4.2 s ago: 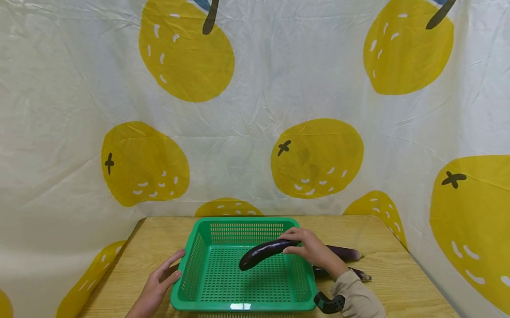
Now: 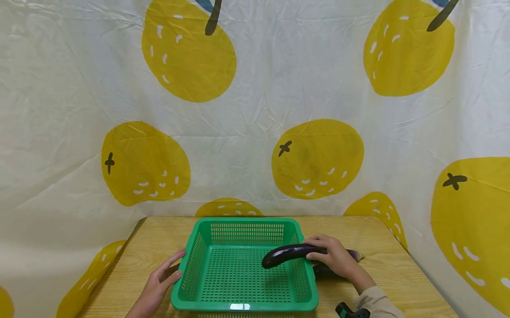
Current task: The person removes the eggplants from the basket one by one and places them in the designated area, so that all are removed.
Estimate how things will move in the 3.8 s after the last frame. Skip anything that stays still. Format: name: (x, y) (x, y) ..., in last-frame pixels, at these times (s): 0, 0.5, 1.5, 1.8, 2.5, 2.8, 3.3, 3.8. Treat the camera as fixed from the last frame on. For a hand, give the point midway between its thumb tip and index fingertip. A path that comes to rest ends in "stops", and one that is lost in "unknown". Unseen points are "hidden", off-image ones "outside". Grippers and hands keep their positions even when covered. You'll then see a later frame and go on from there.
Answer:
dark purple eggplant: (293, 252) (297, 252) (302, 252) (303, 252) stops
right hand: (310, 250) (314, 250) (318, 253) stops

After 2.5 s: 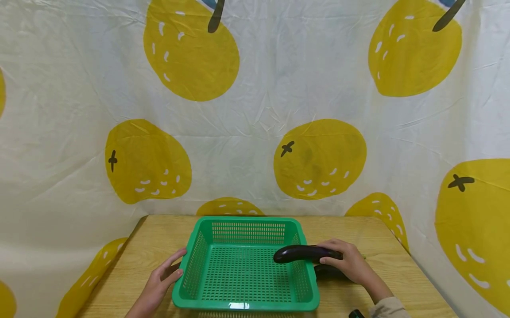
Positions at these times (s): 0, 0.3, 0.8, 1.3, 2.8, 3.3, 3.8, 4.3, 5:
dark purple eggplant: (307, 253) (308, 253) (308, 252) (308, 251) (311, 252) (315, 252) (321, 253) (326, 255) (334, 256)
right hand: (323, 254) (324, 255) (324, 255) (321, 253) (323, 253) (327, 254) (332, 255) (338, 257) (346, 259)

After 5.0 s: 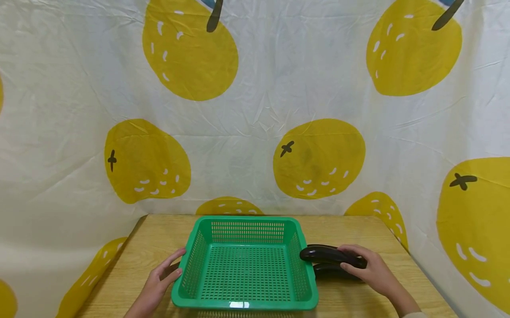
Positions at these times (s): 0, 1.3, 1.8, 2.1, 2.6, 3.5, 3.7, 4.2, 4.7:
dark purple eggplant: (333, 255) (343, 259) (346, 265) (345, 270) (344, 278) (342, 287) stops
right hand: (345, 258) (355, 262) (359, 270) (358, 274) (356, 281) (353, 289) (352, 291) stops

